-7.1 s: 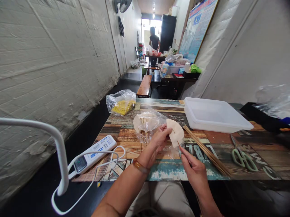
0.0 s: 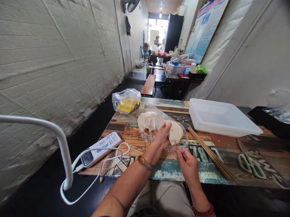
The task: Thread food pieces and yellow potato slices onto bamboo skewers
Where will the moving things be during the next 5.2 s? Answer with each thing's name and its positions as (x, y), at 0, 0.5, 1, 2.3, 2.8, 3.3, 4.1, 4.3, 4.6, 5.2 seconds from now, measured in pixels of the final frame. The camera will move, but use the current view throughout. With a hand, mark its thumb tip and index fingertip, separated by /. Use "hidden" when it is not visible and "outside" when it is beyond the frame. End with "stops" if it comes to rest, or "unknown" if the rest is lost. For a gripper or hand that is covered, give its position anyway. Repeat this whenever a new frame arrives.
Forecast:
pale half-round food slice: (175, 133) (174, 134) (184, 132) (169, 134) (159, 121) hidden hidden hidden hidden hidden
bamboo skewer: (177, 149) (177, 149) (189, 151) (177, 153) (164, 134) (156, 135) hidden hidden hidden hidden
clear plastic bag of pale slices: (155, 123) (155, 123) (155, 123) (163, 130) (161, 127) (164, 127) (162, 128) stops
bundle of bamboo skewers: (211, 154) (211, 154) (211, 154) (211, 154) (211, 154) (211, 154) (209, 151) (206, 150) (217, 140) (218, 156)
left hand: (174, 124)/(174, 124) (173, 123)/(175, 125) (175, 123)/(176, 125) (159, 109)/(159, 111) (161, 108)/(160, 106) (160, 111)/(161, 108) (201, 169)/(203, 161) (197, 165)/(198, 161) (195, 162)/(196, 160) (194, 167)/(193, 169)
right hand: (177, 151)/(175, 154) (177, 152)/(174, 153) (189, 157)/(186, 155) (179, 154)/(175, 156) (166, 131)/(163, 132) (156, 132)/(155, 135) (208, 151)/(209, 148) (207, 153)/(209, 154) (216, 150)/(216, 147) (210, 152)/(209, 151)

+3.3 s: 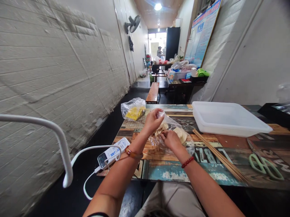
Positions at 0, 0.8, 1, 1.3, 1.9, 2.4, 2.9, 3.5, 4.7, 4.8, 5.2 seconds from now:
bundle of bamboo skewers: (218, 156) (216, 151) (213, 151) (222, 140) (220, 153) (219, 154) (218, 153) stops
bamboo skewer: hidden hidden hidden hidden hidden (201, 167) (183, 150) (196, 152) (195, 155) stops
left hand: (163, 115)/(163, 112) (204, 166)/(206, 159) (201, 163)/(202, 160) (199, 161)/(201, 159) (199, 166)/(198, 168) (195, 174)/(195, 178) (181, 168)/(177, 171) (185, 162)/(182, 167) (178, 136)/(175, 131) (178, 137)/(175, 131) (179, 133)/(177, 133)
right hand: (162, 135)/(161, 137) (215, 152)/(216, 149) (215, 154)/(216, 155) (221, 149)/(222, 147) (212, 150)/(213, 150) (212, 151)/(213, 151) unknown

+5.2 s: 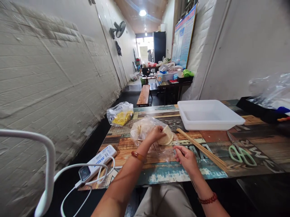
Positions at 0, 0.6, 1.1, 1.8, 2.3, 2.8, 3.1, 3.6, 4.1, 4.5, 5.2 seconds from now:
bamboo skewer: (181, 156) (184, 161) (182, 166) (177, 163) (176, 162) (174, 162) (173, 161) (173, 158) stops
pale half-round food slice: (166, 134) (164, 139) (164, 138) (163, 138) (162, 138) (161, 137) (162, 137) (162, 137) (162, 138) stops
right hand: (176, 148)/(173, 148) (180, 149)/(178, 147) (178, 159)/(176, 155) (173, 162)/(172, 155) (173, 164)/(171, 157) (172, 163)/(169, 156) (171, 162)/(168, 155) (170, 159)/(168, 153) (171, 159)/(170, 154) stops

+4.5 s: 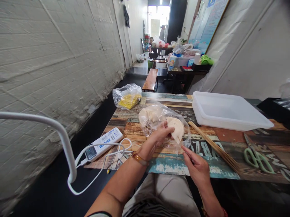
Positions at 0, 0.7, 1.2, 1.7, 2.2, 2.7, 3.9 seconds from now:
bamboo skewer: (185, 151) (185, 150) (185, 149) (183, 149) (183, 147) stops
left hand: (177, 130)/(176, 126) (178, 132)/(179, 124) (179, 131)/(177, 126) (177, 129)/(176, 127) (176, 129)/(177, 127) (178, 127)/(177, 126) (175, 122)/(175, 124)
right hand: (184, 154)/(181, 147) (185, 152)/(182, 146) (183, 149)/(181, 146) (183, 148)/(182, 152) (182, 146)/(180, 150) (181, 144)/(179, 146) (181, 142)/(180, 146)

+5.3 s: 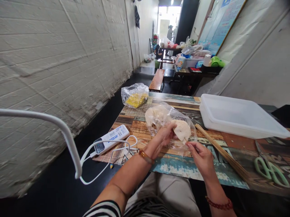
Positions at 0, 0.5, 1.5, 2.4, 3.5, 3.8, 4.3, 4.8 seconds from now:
bamboo skewer: (189, 146) (189, 146) (188, 145) (185, 154) (181, 158) (181, 157) (181, 156) (188, 155)
left hand: (179, 126)/(180, 126) (179, 127)/(181, 126) (178, 127)/(182, 127) (181, 124)/(183, 125) (180, 123)/(180, 123) (180, 123)/(180, 123) (180, 123)/(181, 123) (176, 119)/(181, 121)
right hand: (189, 144)/(186, 145) (188, 143)/(185, 144) (189, 145)/(184, 142) (184, 145)/(181, 141) (179, 151)/(178, 159) (178, 150)/(176, 154) (178, 147)/(175, 150) (188, 156)/(184, 153)

